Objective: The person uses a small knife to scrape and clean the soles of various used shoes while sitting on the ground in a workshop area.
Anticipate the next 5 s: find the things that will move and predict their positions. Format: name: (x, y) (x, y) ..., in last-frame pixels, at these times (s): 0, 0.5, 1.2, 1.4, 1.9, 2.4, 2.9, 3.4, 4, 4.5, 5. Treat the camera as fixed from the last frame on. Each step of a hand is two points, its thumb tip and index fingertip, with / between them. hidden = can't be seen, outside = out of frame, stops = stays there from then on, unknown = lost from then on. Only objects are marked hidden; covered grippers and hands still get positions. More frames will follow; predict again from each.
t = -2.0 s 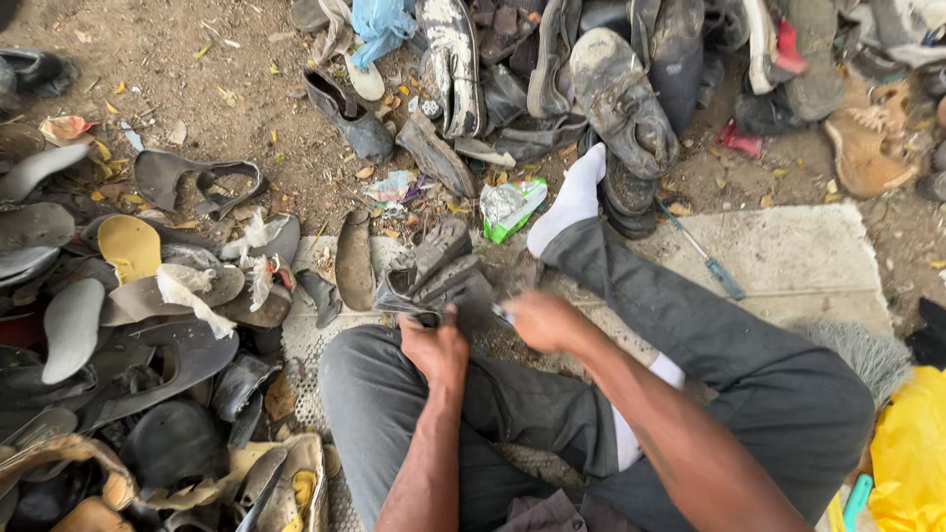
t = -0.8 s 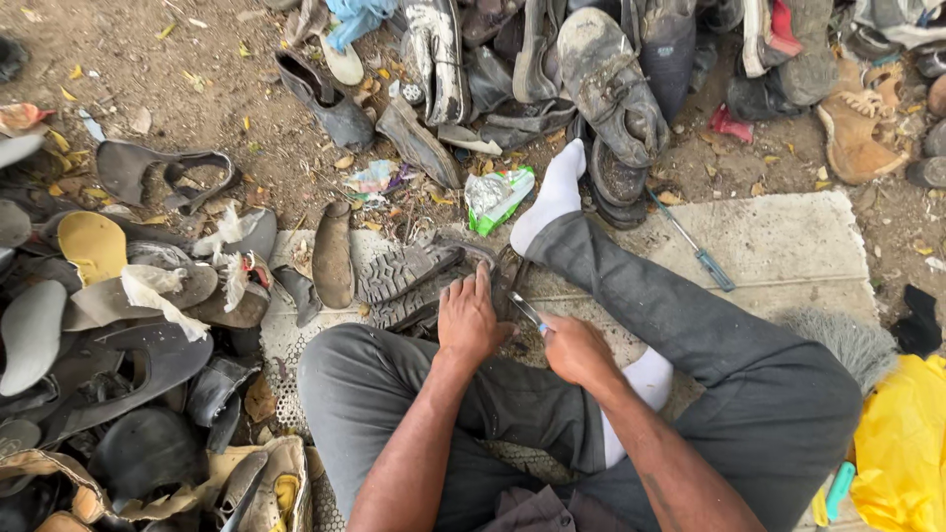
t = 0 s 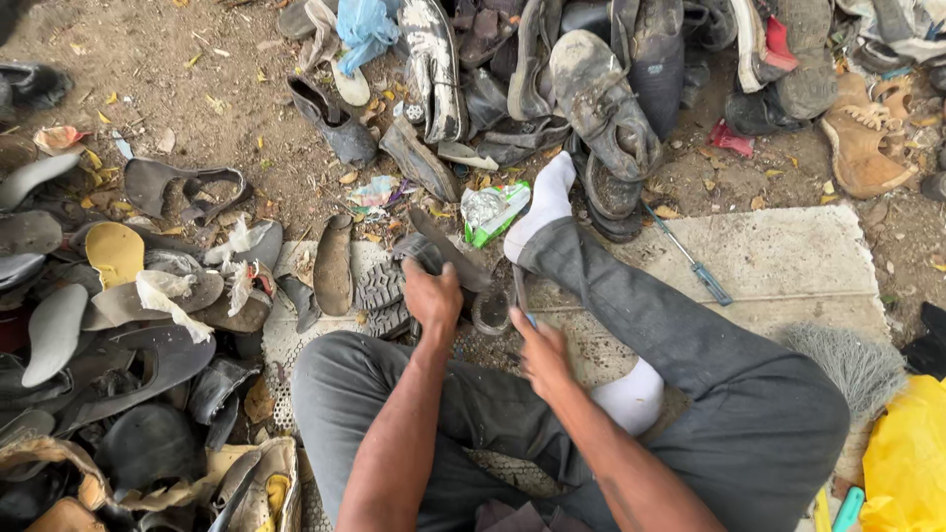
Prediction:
small knife with blue handle: (525, 303) (660, 323) (576, 315) (594, 309) (568, 299) (562, 300) (559, 295) (558, 298) (569, 325) (515, 292) (516, 314)
worn black lace-up shoe: (414, 273) (459, 303) (496, 322) (496, 322) (507, 302) (473, 296) (436, 261) (452, 267) (475, 250) stops
worn black lace-up shoe: (380, 284) (380, 284) (404, 285) (409, 275) (412, 270) (382, 248) (421, 300) stops
dark rubber sole strip: (470, 273) (610, 317) hidden hidden hidden hidden hidden hidden hidden hidden hidden
left hand: (452, 271)/(424, 264) (478, 320)/(468, 300) (435, 314)/(432, 287) (430, 304)/(425, 281) (460, 301)/(461, 282) (403, 272)/(391, 227) (502, 322)/(493, 313) (451, 310)/(448, 303) (513, 313)/(514, 306) (509, 300)/(502, 301) (508, 294)/(504, 294)
right hand: (512, 316)/(520, 328) (616, 343)/(613, 347) (577, 343)/(577, 355) (582, 337)/(585, 353) (560, 326)/(563, 340) (558, 325)/(562, 340) (559, 319)/(559, 332) (575, 328)/(568, 338) (585, 350)/(585, 336) (523, 323)/(530, 303) (523, 338)/(529, 321)

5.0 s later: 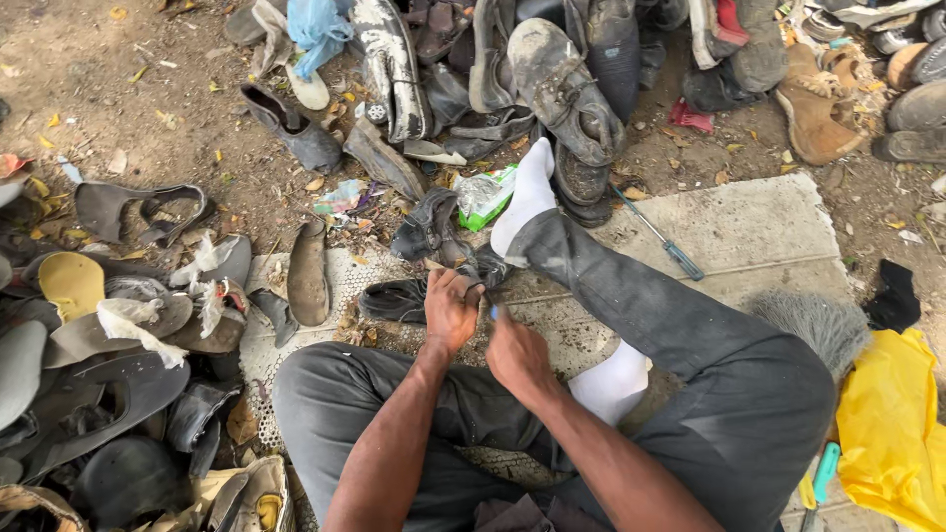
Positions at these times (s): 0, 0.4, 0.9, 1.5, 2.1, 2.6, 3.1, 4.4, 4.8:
small knife with blue handle: (491, 307) (489, 319) (513, 329) (534, 327) (522, 328) (535, 324) (530, 315) (512, 328) (516, 336)
worn black lace-up shoe: (446, 241) (452, 239) (485, 271) (501, 287) (501, 287) (504, 278) (504, 275) (518, 278) (525, 289)
worn black lace-up shoe: (395, 300) (395, 300) (415, 281) (433, 269) (433, 247) (452, 239) stops
left hand: (480, 288)/(476, 288) (481, 284)/(473, 285) (508, 294)/(504, 296) (426, 305)/(416, 306) (393, 262)/(380, 250) (527, 300)/(517, 291) (531, 290)/(526, 290) (505, 263)/(505, 265) (501, 303)/(518, 280)
right hand: (499, 330)/(504, 313) (493, 333)/(492, 342) (515, 334)/(515, 341) (536, 341)/(537, 349) (526, 345)/(531, 352) (539, 332)/(541, 336) (534, 321)/(541, 332) (505, 343)/(507, 341) (515, 349)/(517, 345)

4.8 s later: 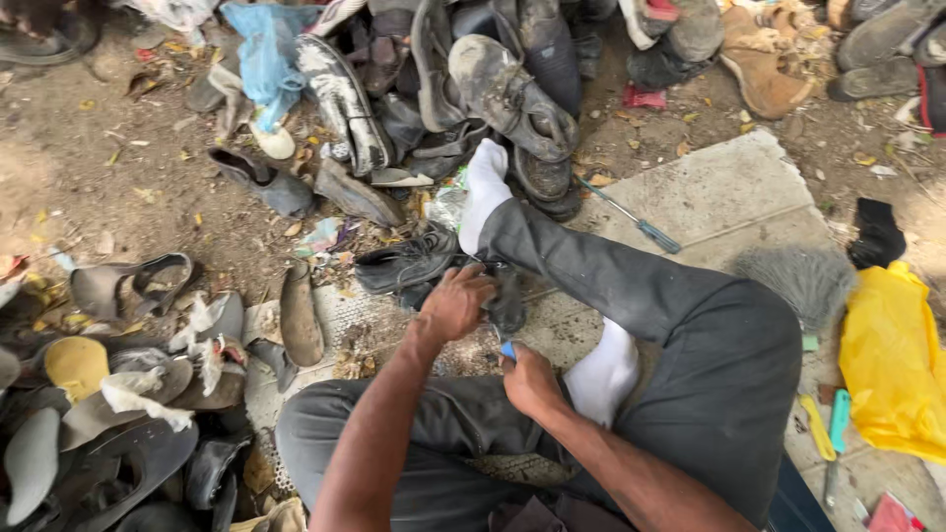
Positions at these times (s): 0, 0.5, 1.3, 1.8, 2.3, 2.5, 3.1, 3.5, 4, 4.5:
small knife with blue handle: (503, 343) (519, 317) (496, 305) (489, 327) (478, 348) (499, 336) (513, 290) (507, 341) (489, 353) (516, 295)
worn black lace-up shoe: (500, 296) (483, 282) (472, 274) (469, 275) (467, 281) (478, 287) (478, 276) (481, 276) (468, 274) (433, 278)
left hand: (479, 313)/(493, 288) (497, 304)/(489, 300) (485, 276)/(478, 278) (479, 273)/(471, 282) (454, 307)/(455, 293) (474, 300)/(475, 291) (474, 290)/(469, 284) (477, 287)/(474, 284) (463, 281)/(467, 284) (463, 281)/(433, 280)
right hand: (503, 356)/(505, 352) (522, 334)/(523, 333) (498, 320)/(497, 317) (492, 353)/(489, 347) (489, 368)/(488, 374) (501, 351)/(502, 351) (517, 297)/(514, 291) (513, 349)/(520, 355) (487, 366)/(490, 376) (524, 319)/(526, 307)

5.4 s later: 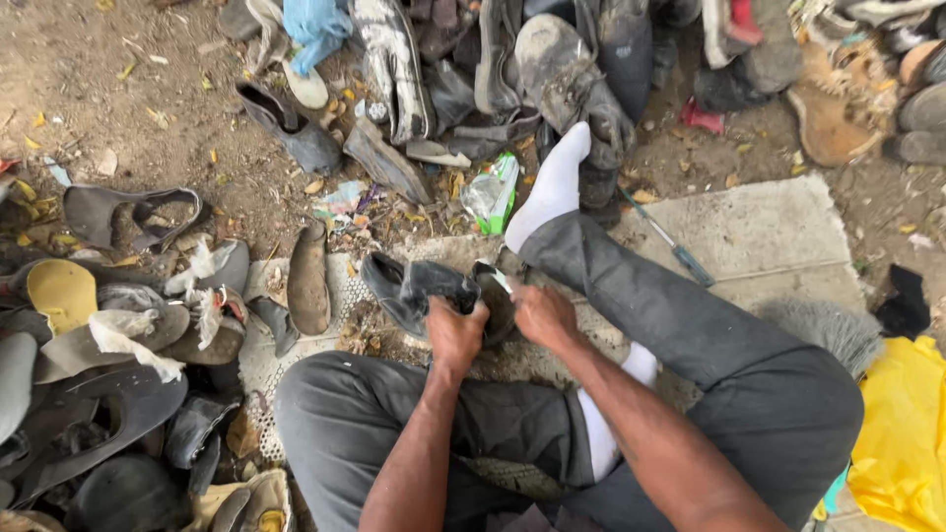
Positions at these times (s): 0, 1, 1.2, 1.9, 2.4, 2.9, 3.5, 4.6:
small knife with blue handle: (504, 282) (510, 347) (482, 325) (558, 296) (564, 287) (565, 312) (528, 326) (495, 250)
worn black lace-up shoe: (451, 293) (447, 341) (427, 355) (515, 291) (518, 329) (495, 289) (389, 269) (412, 255)
worn black lace-up shoe: (392, 291) (392, 291) (392, 291) (392, 291) (434, 334) (406, 283) (350, 223) (358, 248)
left hand: (483, 302)/(456, 301) (466, 365)/(454, 345) (454, 358)/(444, 349) (508, 363)/(491, 307) (417, 325)/(425, 302) (400, 292)/(387, 305) (393, 297)/(371, 267) (407, 313)/(401, 309)
right hand: (522, 303)/(512, 285) (521, 352)/(503, 337) (510, 350)/(489, 326) (564, 322)/(568, 302) (568, 312)/(573, 292) (573, 347)/(576, 311) (536, 351)/(537, 335) (518, 268)/(510, 243)

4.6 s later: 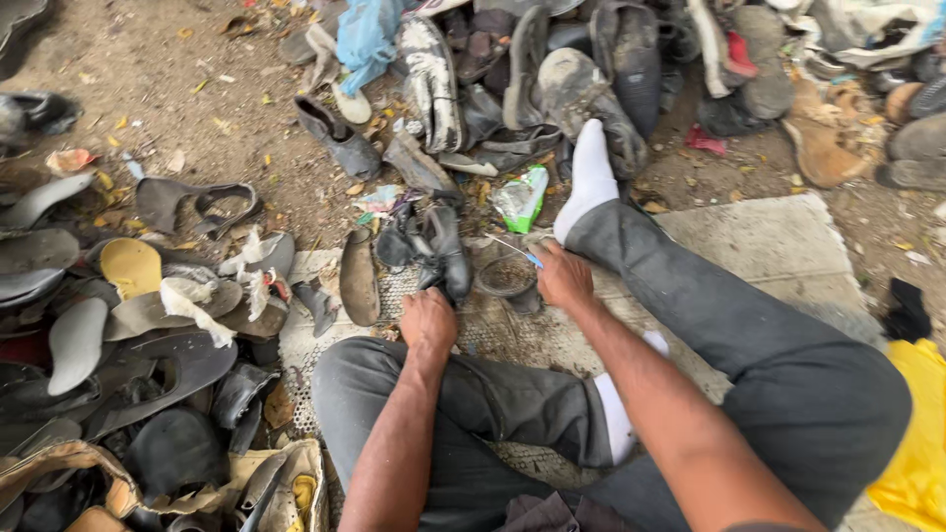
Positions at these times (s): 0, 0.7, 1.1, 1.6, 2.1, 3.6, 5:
small knife with blue handle: (523, 254) (539, 284) (542, 300) (546, 323) (518, 297) (511, 303) (527, 336)
worn black lace-up shoe: (446, 254) (450, 262) (496, 286) (521, 270) (517, 268) (500, 268) (526, 265)
worn black lace-up shoe: (398, 239) (398, 239) (432, 242) (483, 234) stops
dirty brown shoe sole: (507, 276) (530, 295) (945, 118) hidden hidden hidden hidden
left hand: (439, 305)/(434, 302) (443, 307)/(439, 310) (471, 318)/(464, 310) (498, 303)/(494, 301) (503, 305)/(498, 298) (499, 298)/(495, 296) (541, 295)/(540, 297)
right hand: (544, 273)/(538, 249) (531, 317)/(554, 314) (680, 265)/(676, 254) (563, 353)/(561, 353) (526, 308)/(535, 311) (516, 320)/(522, 321) (518, 346)/(519, 365)

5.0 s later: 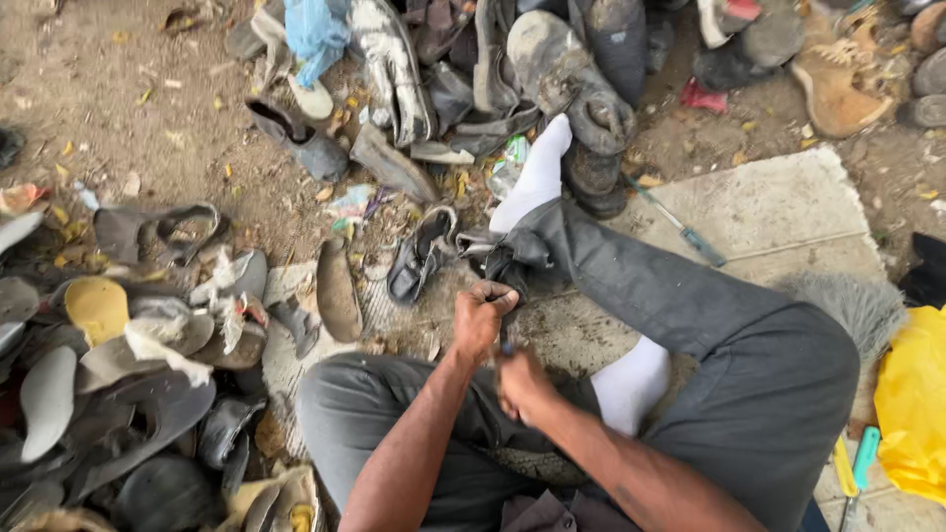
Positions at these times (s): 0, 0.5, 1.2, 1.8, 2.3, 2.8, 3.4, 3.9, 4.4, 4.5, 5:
small knife with blue handle: (506, 340) (506, 356) (507, 360) (544, 336) (534, 333) (512, 323) (515, 300) (510, 326) (500, 346) (495, 331) (480, 362)
worn black lace-up shoe: (500, 263) (514, 271) (522, 269) (485, 291) (474, 292) (471, 279) (466, 276) (463, 277) (466, 284) (464, 275) (463, 274)
left hand: (515, 297)/(514, 298) (530, 318)/(529, 308) (558, 304)/(554, 297) (534, 322)/(525, 318) (525, 277)/(514, 276) (498, 254)/(489, 268) (500, 295)/(492, 286) (489, 287)/(485, 294) (477, 284)/(469, 284) (476, 281)/(468, 282) (460, 274)/(456, 273)
right hand: (498, 351)/(500, 372) (502, 349)/(499, 363) (509, 329)/(504, 336) (542, 335)/(544, 346) (534, 333)/(543, 344) (517, 332)/(515, 332) (521, 310)/(524, 314) (515, 339)/(517, 340) (500, 353)/(507, 364) (494, 347)/(499, 364) (476, 383)/(474, 389)

